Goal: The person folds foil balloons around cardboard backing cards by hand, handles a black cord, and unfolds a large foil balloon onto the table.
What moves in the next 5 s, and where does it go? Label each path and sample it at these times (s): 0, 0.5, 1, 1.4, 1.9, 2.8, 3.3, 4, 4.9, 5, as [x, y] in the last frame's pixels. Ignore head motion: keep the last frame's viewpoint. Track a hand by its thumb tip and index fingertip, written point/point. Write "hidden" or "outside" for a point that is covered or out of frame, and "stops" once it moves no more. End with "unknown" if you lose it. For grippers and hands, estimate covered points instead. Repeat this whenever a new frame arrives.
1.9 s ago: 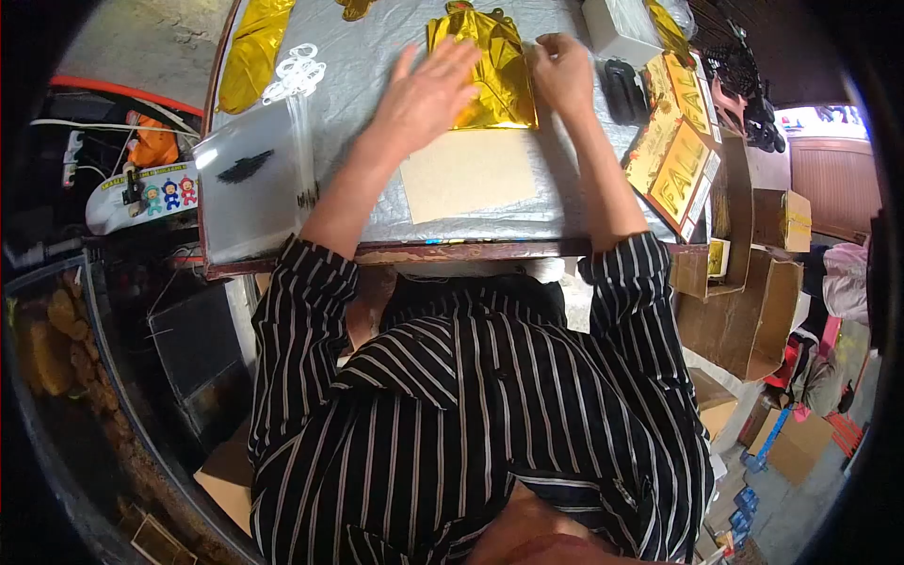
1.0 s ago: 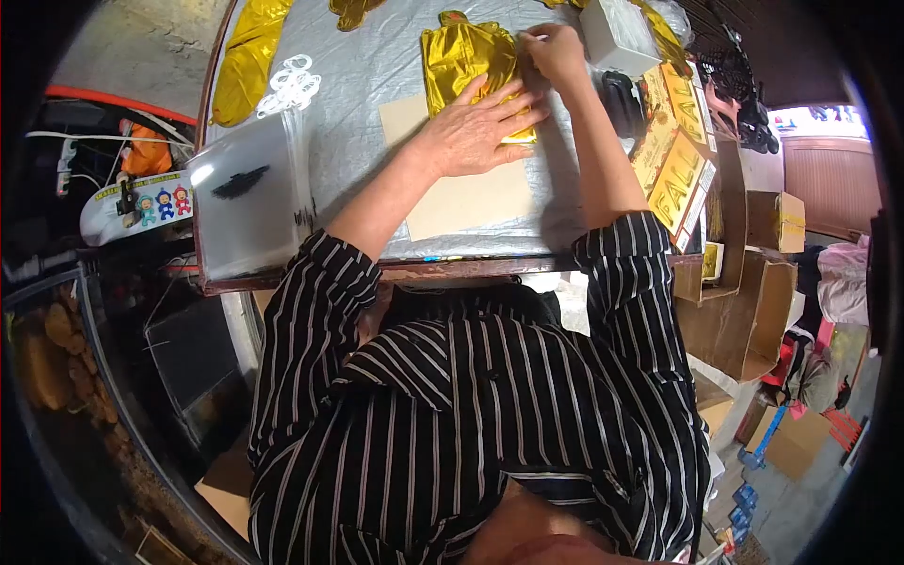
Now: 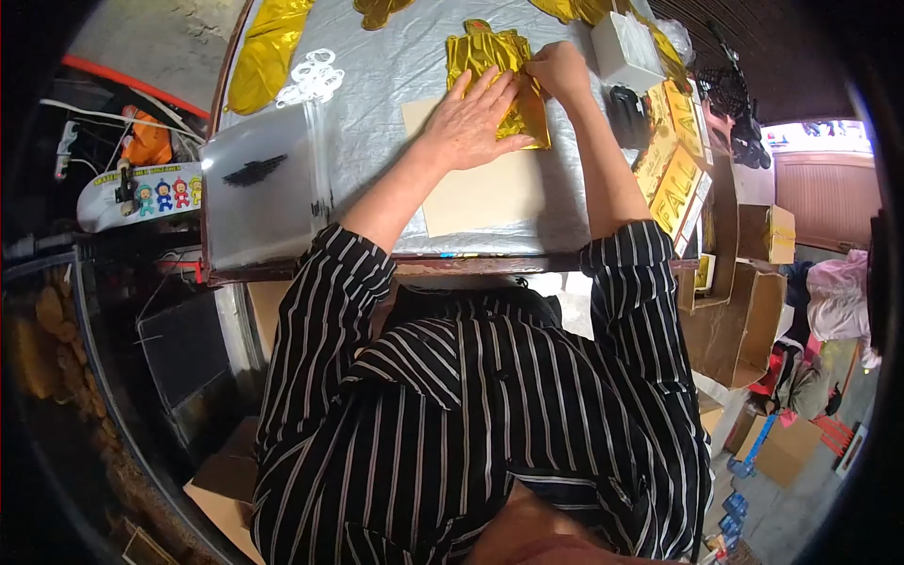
gold foil balloon: [496, 88] [492, 87] [513, 66] [486, 153] [490, 154] [487, 153] [488, 151] [489, 121] stops
left hand: [530, 140]/[512, 79] [436, 70]/[432, 73] [466, 71]/[465, 52] [424, 144]/[443, 134] [436, 164]/[455, 154] [433, 158]/[448, 140] [431, 159]/[441, 152] [448, 147]/[436, 144] [455, 143]/[436, 147] [457, 143]/[438, 148]
right hand: [529, 67]/[538, 65] [525, 58]/[527, 63] [579, 81]/[576, 70] [535, 183]/[531, 172] [540, 187]/[534, 173] [542, 180]/[531, 163] [542, 179]/[533, 163] [530, 155]/[537, 158] [513, 169]/[508, 133] [511, 176]/[508, 135]

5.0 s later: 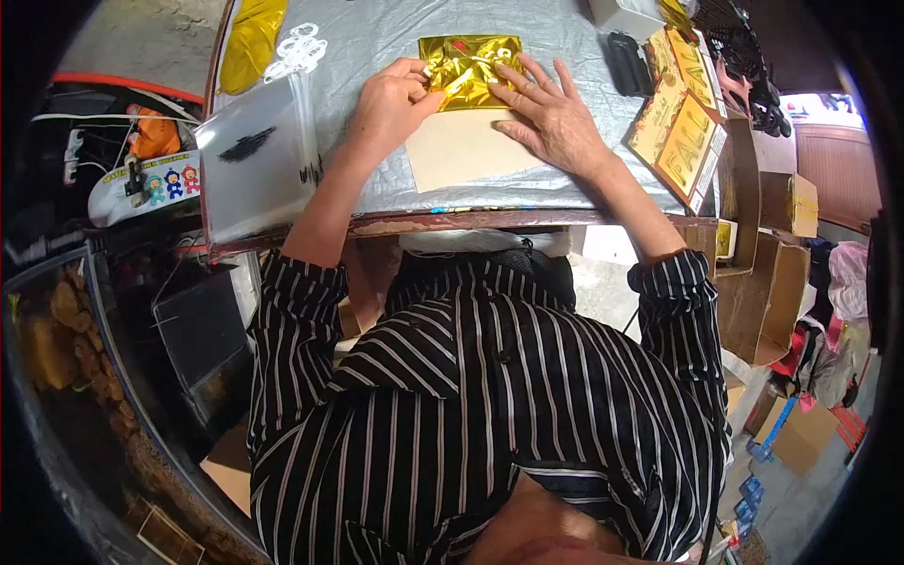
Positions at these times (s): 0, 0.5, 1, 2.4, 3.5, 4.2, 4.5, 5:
left hand: [441, 96]/[422, 103] [436, 92]/[426, 74] [490, 92]/[488, 50] [489, 144]/[508, 111] [485, 122]/[462, 134] [490, 136]/[483, 120] [477, 147]/[477, 133] [481, 104]/[472, 99]
right hand: [501, 126]/[495, 84] [505, 124]/[496, 86] [535, 103]/[533, 72] [523, 130]/[519, 109] [509, 113]/[512, 104] [514, 115]/[509, 106] [514, 114]/[510, 107] [516, 127]/[514, 116]

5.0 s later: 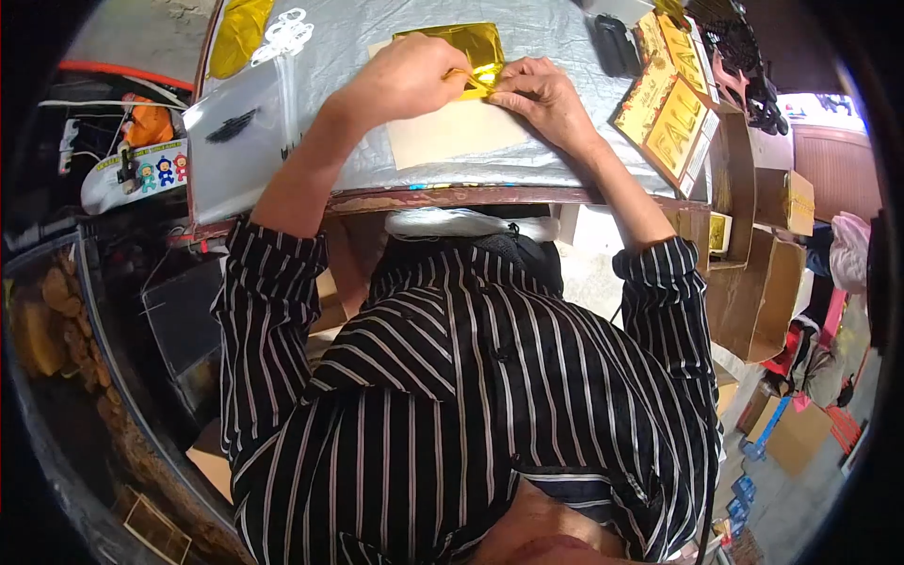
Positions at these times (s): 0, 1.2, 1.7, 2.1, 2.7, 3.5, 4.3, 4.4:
left hand: [460, 78]/[452, 75] [421, 95]/[406, 104] [423, 93]/[404, 103] [455, 43]/[445, 24] [457, 59]/[431, 51] [457, 70]/[463, 30] [376, 1]/outside [385, 40]/[400, 24]
right hand: [499, 104]/[497, 93] [500, 85]/[504, 85] [497, 83]/[509, 87] [502, 88]/[508, 83] [504, 90]/[514, 91] [453, 139]/[463, 74] [488, 56]/[480, 75] [507, 55]/[493, 62]

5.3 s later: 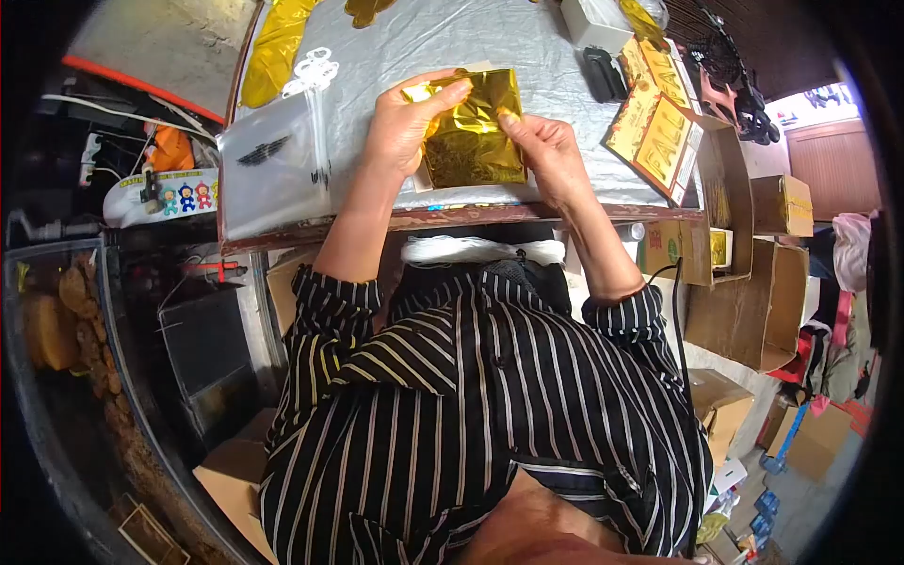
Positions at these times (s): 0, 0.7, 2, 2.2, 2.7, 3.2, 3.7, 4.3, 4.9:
gold foil balloon: [470, 129] [484, 147] [475, 168] [478, 162] [488, 151] [590, 94] [588, 70] [481, 104] [458, 108]
small white ribbon coil: hidden hidden hidden hidden hidden [317, 57] [461, 106] hidden hidden
left hand: [462, 88]/[458, 72] [461, 121]/[473, 97] [444, 126]/[452, 113] [456, 129]/[463, 121] [421, 102]/[422, 102] [312, 47]/[312, 49] [450, 103]/[447, 95] [435, 160]/[394, 89] [464, 131]/[454, 77]
right hand: [501, 125]/[492, 141] [522, 155]/[517, 144] [523, 165]/[517, 158] [522, 160]/[516, 153] [528, 149]/[521, 149] [616, 116]/[611, 114] [608, 98]/[604, 100] [515, 111]/[515, 116] [488, 111]/[492, 115]

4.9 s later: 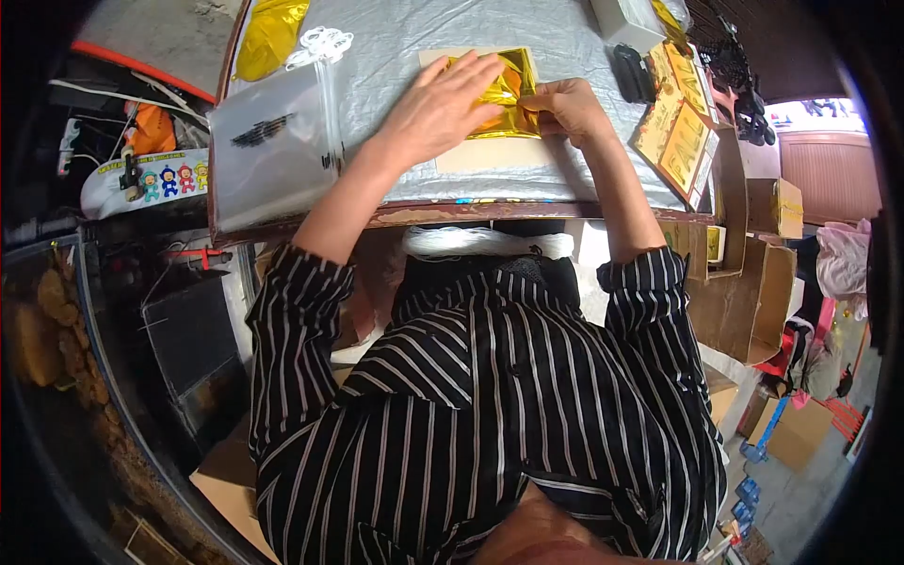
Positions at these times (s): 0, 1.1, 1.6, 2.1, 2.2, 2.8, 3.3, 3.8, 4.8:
left hand: [504, 121]/[494, 61] [513, 132]/[510, 75] [516, 148]/[501, 74] [521, 136]/[506, 78] [523, 137]/[509, 79] [523, 139]/[517, 83] [523, 140]/[520, 87] stops
right hand: [521, 100]/[525, 104] [519, 65]/[515, 54] [516, 66]/[512, 52] [511, 59]/[498, 47] [506, 58]/[491, 49] [504, 55]/[493, 54] [487, 51]/[497, 53] [494, 54]/[498, 57] [492, 65]/[494, 61]

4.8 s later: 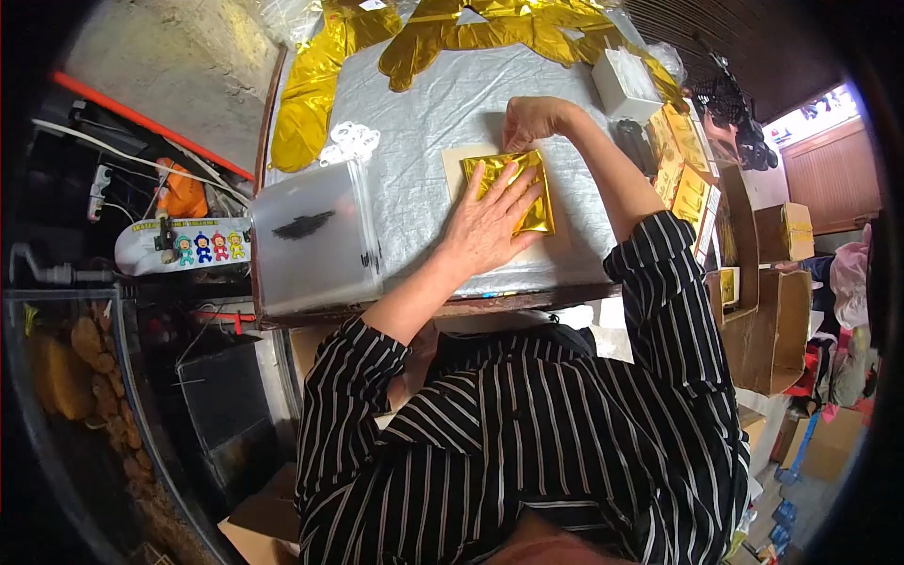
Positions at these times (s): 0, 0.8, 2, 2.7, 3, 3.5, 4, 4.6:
left hand: [539, 237]/[538, 185] [537, 235]/[538, 185] [530, 233]/[520, 193] [516, 221]/[503, 164] [509, 234]/[498, 169] [523, 197]/[517, 149] stops
right hand: [507, 160]/[509, 154] [503, 154]/[503, 154] [515, 199]/[518, 160] [510, 203]/[516, 161] [509, 209]/[519, 165] [511, 203]/[520, 157] [545, 166]/[562, 176] [526, 246]/[519, 229]

